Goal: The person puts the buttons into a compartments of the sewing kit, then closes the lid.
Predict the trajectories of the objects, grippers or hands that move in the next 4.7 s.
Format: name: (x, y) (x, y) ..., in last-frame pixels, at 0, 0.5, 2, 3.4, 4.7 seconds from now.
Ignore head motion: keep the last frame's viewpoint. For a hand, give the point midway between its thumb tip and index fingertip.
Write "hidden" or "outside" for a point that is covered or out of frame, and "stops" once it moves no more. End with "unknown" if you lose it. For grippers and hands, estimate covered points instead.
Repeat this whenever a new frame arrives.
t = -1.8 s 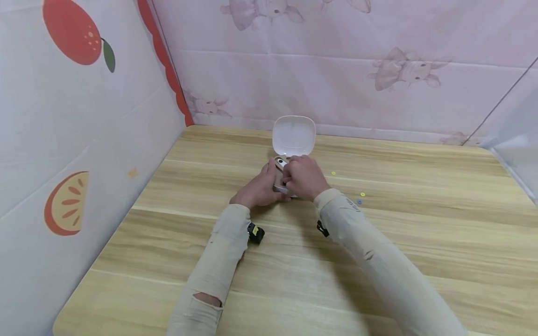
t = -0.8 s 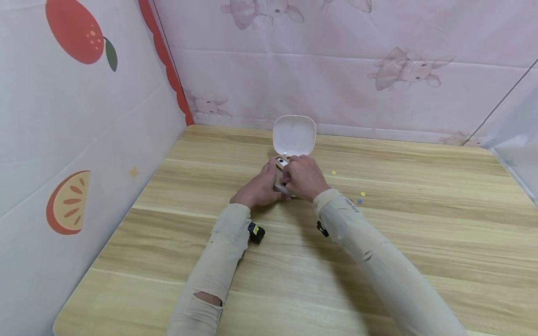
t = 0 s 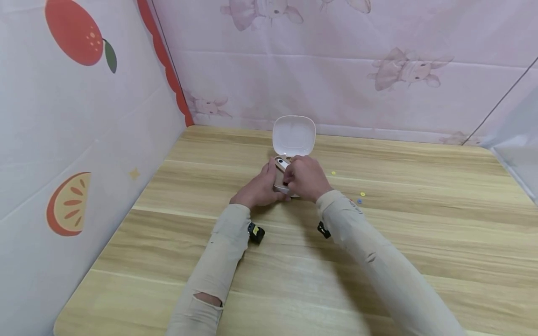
right hand: (283, 182) (302, 173) (358, 188) stops

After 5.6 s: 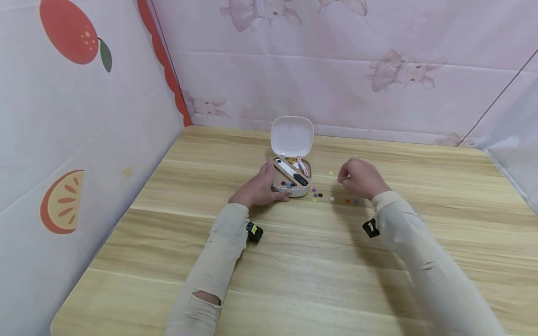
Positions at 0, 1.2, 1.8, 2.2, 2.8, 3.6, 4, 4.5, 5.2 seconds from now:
right hand: (338, 181) (304, 176) (290, 178) (286, 180) (289, 181) (288, 181) (287, 183) (287, 182) (289, 178)

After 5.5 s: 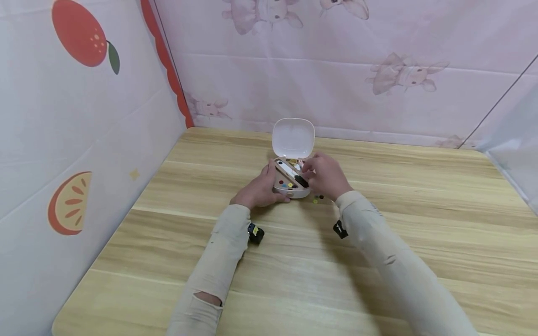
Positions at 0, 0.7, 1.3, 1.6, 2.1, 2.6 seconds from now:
right hand: (301, 176) (314, 184) (311, 191) stops

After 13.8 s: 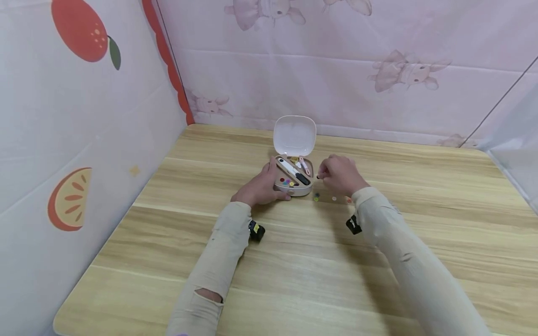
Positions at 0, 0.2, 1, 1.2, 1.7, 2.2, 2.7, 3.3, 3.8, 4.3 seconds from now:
black button: (319, 177) (313, 177) (295, 180) hidden hidden hidden hidden (291, 184) stops
right hand: (318, 177) (312, 176) (294, 180) (290, 181) (289, 184) (289, 184) (289, 184) (290, 180) (312, 174) (333, 179)

